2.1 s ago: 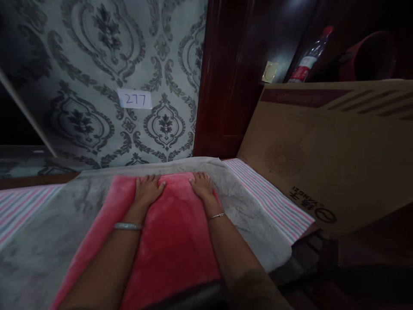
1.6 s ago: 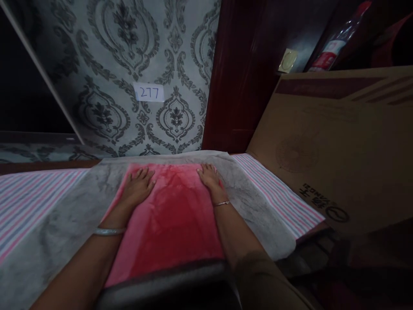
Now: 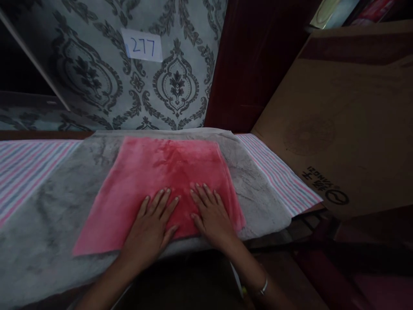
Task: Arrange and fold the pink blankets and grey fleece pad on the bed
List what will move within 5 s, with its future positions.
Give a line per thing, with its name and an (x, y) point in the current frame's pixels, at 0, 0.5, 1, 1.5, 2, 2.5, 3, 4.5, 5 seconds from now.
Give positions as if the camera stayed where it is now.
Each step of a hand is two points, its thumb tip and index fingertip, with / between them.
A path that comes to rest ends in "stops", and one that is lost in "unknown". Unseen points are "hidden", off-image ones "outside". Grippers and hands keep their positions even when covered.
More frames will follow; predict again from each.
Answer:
left hand: (176, 225)/(178, 200) (130, 239)/(139, 212) (189, 156)/(189, 145) (179, 158)/(174, 149) (138, 153)/(133, 146) (194, 183)/(192, 169) (138, 187)/(134, 172) (194, 155)/(195, 147) (157, 146)/(153, 142)
right hand: (190, 215)/(188, 192) (215, 210)/(214, 192) (198, 146)/(196, 139) (195, 154)/(195, 146) stops

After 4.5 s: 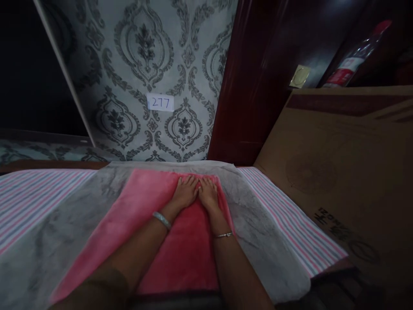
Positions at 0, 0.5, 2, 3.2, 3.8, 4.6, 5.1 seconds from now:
left hand: (197, 188)/(198, 179) (164, 178)/(160, 173) (167, 179)/(163, 174) (161, 186)/(162, 178) (158, 187)/(161, 180) (140, 181)/(130, 175) (135, 182)/(133, 170)
right hand: (201, 187)/(199, 179) (200, 187)/(198, 180) (202, 184)/(205, 177) (208, 187)/(211, 179) (210, 188)/(213, 179) (214, 187)/(221, 181) (215, 189)/(221, 177)

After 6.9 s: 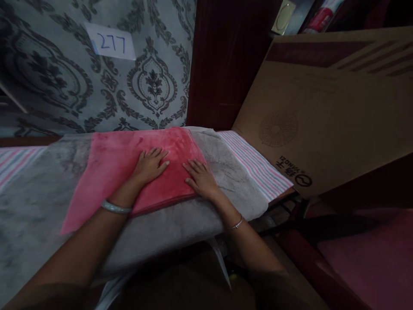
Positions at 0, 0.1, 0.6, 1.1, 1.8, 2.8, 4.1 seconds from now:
left hand: (168, 162)/(168, 153) (170, 167)/(170, 157) (164, 190)/(167, 171) (165, 190)/(167, 171) (165, 188)/(166, 170) (126, 201)/(116, 183) (154, 156)/(151, 146)
right hand: (183, 179)/(181, 165) (183, 180)/(182, 166) (192, 188)/(187, 177) (190, 192)/(187, 188) (194, 189)/(191, 189) (185, 164)/(178, 156) (172, 141)/(175, 134)

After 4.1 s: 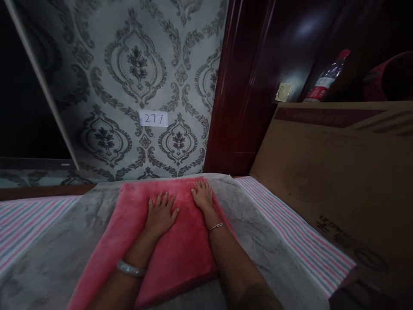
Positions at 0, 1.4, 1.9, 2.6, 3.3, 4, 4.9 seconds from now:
pink plush blanket: (161, 231) (161, 231) (161, 231) (163, 232) (165, 235) (167, 236) (169, 255)
left hand: (176, 208)/(174, 196) (170, 205)/(164, 196) (169, 210)/(161, 199) unknown
right hand: (193, 190)/(196, 182) (201, 196)/(203, 189) (207, 210)/(209, 200) (214, 211)/(217, 202) (218, 212)/(217, 194) (223, 213)/(220, 202) (225, 216)/(223, 203)

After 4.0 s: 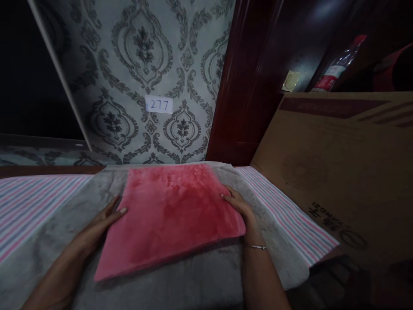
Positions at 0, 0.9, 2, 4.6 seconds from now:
pink plush blanket: (171, 208) (173, 220) (178, 228) hidden
left hand: (127, 204)/(119, 196) (124, 220)/(134, 209) (118, 223)/(125, 209) outside
right hand: (221, 195)/(218, 186) (223, 197)/(222, 186) (157, 258)/(153, 227) unknown

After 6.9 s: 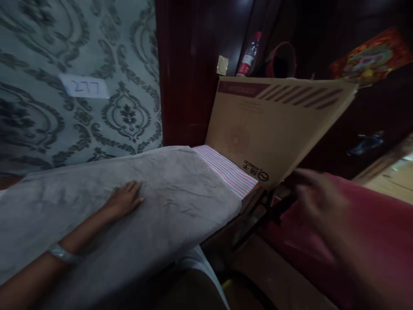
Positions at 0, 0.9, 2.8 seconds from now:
grey fleece pad: (110, 220) (110, 220) (146, 208)
left hand: (142, 196)/(142, 186) (117, 198)/(114, 188) (55, 181)/(49, 184)

